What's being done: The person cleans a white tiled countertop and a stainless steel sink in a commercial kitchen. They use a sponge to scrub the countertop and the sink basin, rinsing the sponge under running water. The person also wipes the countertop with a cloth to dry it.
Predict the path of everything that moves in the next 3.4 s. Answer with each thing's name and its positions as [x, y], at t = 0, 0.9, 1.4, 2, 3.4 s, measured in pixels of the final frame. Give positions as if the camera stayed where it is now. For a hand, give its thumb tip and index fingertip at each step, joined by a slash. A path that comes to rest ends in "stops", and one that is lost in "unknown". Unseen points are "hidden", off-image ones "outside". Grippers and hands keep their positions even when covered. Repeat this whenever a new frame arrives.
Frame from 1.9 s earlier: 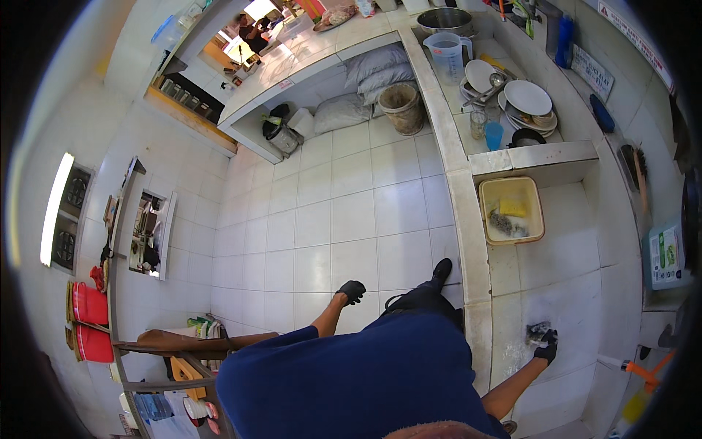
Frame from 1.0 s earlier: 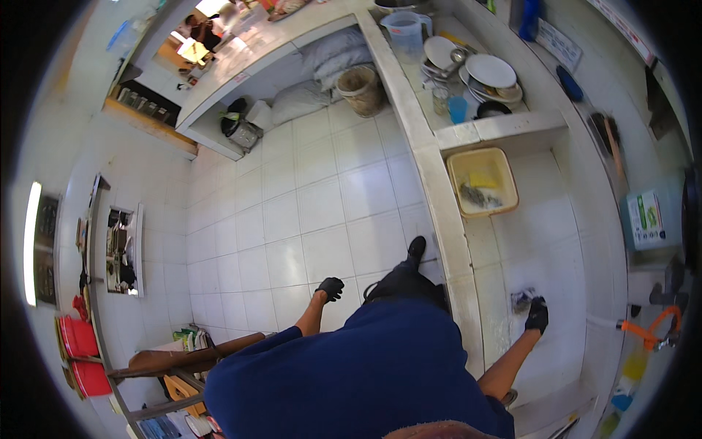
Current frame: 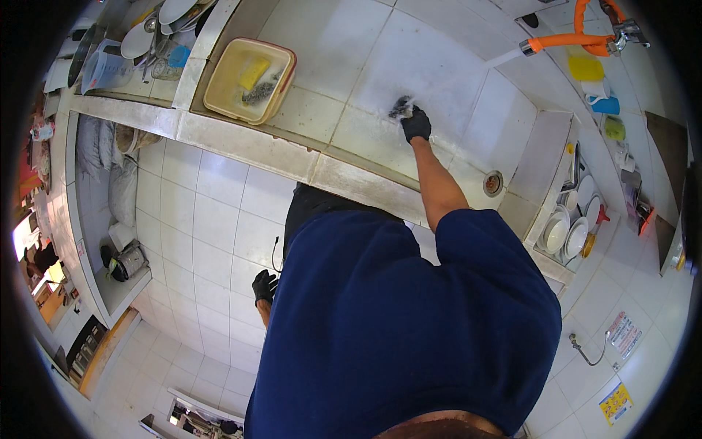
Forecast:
yellow-green scouring sponge: [403, 108] [406, 112] [412, 107] [410, 105] [422, 102]
left hand: [266, 273]/[267, 271] [265, 273]/[266, 271] [265, 271]/[266, 268] [265, 271]/[267, 268] [425, 125]/[426, 119]
right hand: [401, 115]/[412, 105] [406, 108]/[411, 106] [408, 108]/[409, 106] [415, 97]/[411, 94] [426, 95]/[420, 90]

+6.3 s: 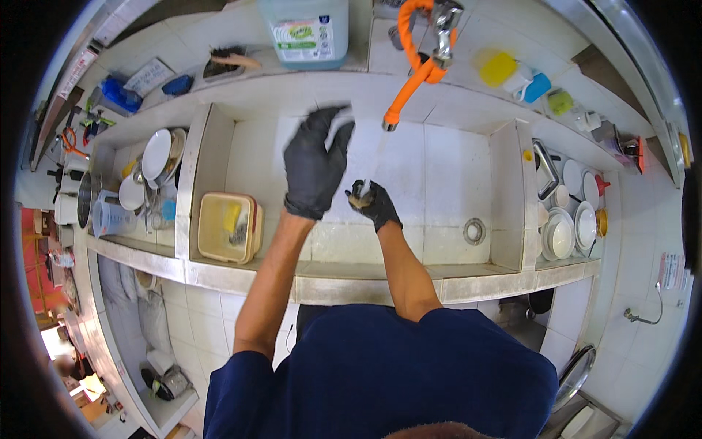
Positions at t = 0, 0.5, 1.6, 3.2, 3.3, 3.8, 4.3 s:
yellow-green scouring sponge: [360, 195] [364, 189] [386, 191] [100, 320] [104, 324] [131, 388] [87, 321]
left hand: [349, 135]/[342, 116] [458, 23]/[451, 7] [230, 295]/[224, 292] [242, 402]/[244, 400] [234, 407]/[236, 405] outside [203, 423]/[207, 422]
right hand: [366, 180]/[359, 181] [368, 169]/[363, 171] [388, 205]/[384, 196] [101, 320]/[98, 315] [102, 324]/[100, 318] [131, 387]/[131, 386] [87, 322]/[88, 321]

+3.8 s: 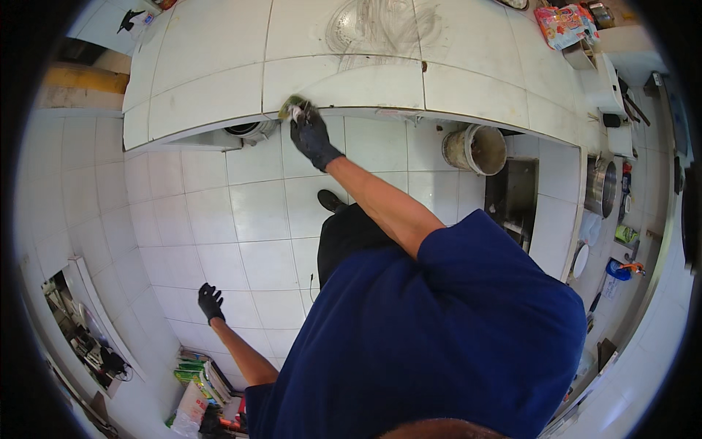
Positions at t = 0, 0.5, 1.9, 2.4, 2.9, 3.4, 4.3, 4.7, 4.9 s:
yellow-green scouring sponge: [294, 108] [476, 25] [402, 19] [412, 6] [322, 45] [392, 9] [331, 121] [393, 11] [307, 108]
left hand: [210, 287]/[208, 283] [283, 288]/[284, 287] [331, 314]/[330, 313] [332, 295]/[331, 295] [345, 302]/[344, 302] [366, 295]/[364, 294] [365, 289]/[361, 288] [378, 296]/[377, 296] [365, 292]/[364, 291]
right hand: [299, 111]/[299, 104] [480, 23]/[474, 19] [405, 19]/[405, 16] [424, 4]/outside [339, 28]/[330, 27] outside [341, 94]/[328, 106] [395, 10]/[384, 7] [331, 100]/[318, 94]

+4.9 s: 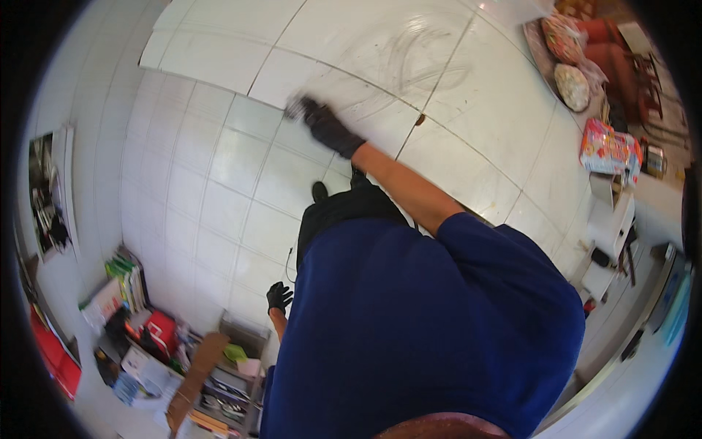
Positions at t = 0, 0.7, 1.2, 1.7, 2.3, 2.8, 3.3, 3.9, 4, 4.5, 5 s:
yellow-green scouring sponge: [297, 106] [426, 310] [371, 334] [404, 404] [421, 429] [466, 398] [466, 398] [466, 398] [466, 398] hidden hidden
chrome handle of orange faucet: hidden hidden hidden hidden hidden [569, 355] [566, 365] [562, 379] [560, 380] [553, 397] [553, 397]
left hand: [280, 285]/[280, 283] [226, 197]/[228, 195] [293, 182]/[293, 180] [374, 244]/[370, 239] [424, 274]/[421, 270] [435, 280]/[432, 278] [528, 327]/[530, 320] [554, 399]/[554, 398] [553, 398]/[555, 395] [538, 371]/[542, 368] [522, 334]/[525, 331]
right hand: [314, 113]/[305, 101] [436, 311]/[431, 313] [377, 348]/[382, 344] [397, 409]/[401, 408] [416, 431]/[420, 429] [457, 415]/[456, 414] [513, 391]/[521, 382] [517, 361]/[521, 357] [518, 357]/[523, 353] [514, 349]/[517, 348] [511, 347]/[515, 344]

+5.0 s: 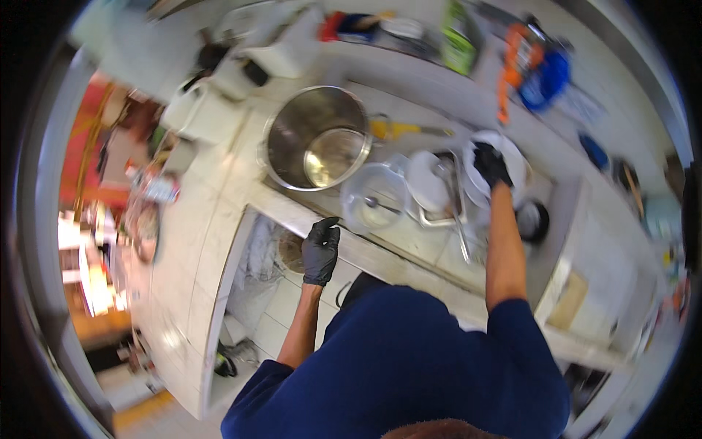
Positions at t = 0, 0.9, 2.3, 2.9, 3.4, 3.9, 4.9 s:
grey and blue cloth: hidden [298, 22] [501, 148] [476, 150] [482, 158] [490, 152] [483, 157]
left hand: [337, 231]/[336, 222] [294, 33]/[293, 26] [488, 138]/[488, 146] [486, 129]/[486, 133] [467, 140]/[473, 140] [485, 149]/[486, 146] [487, 146]/[488, 145]
right hand: [480, 154]/[476, 144] [495, 248]/[496, 245] [515, 150]/[507, 142] [481, 160]/[494, 147] [499, 178]/[518, 160] [510, 149]/[513, 142] [482, 178]/[490, 158]

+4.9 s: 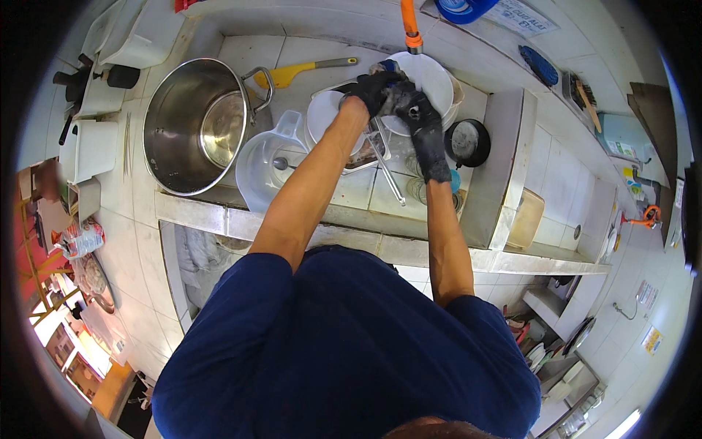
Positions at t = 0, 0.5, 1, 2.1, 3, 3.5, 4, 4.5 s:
grey and blue cloth: [397, 90] [405, 89] [413, 111] [428, 117] [403, 139] [412, 105] [259, 156] [167, 334]
left hand: [401, 75]/[403, 73] [400, 70]/[417, 79] [412, 104]/[407, 96] [437, 150]/[441, 108] [402, 129]/[409, 117] [392, 73]/[386, 76] [234, 203]/[220, 189] [156, 337]/[154, 333]
right hand: [399, 117]/[407, 90] [402, 92]/[413, 83] [436, 59]/[448, 39] [436, 127]/[441, 97] [388, 146]/[382, 129] [404, 115]/[400, 92] [292, 128]/[278, 114] [168, 324]/[154, 317]

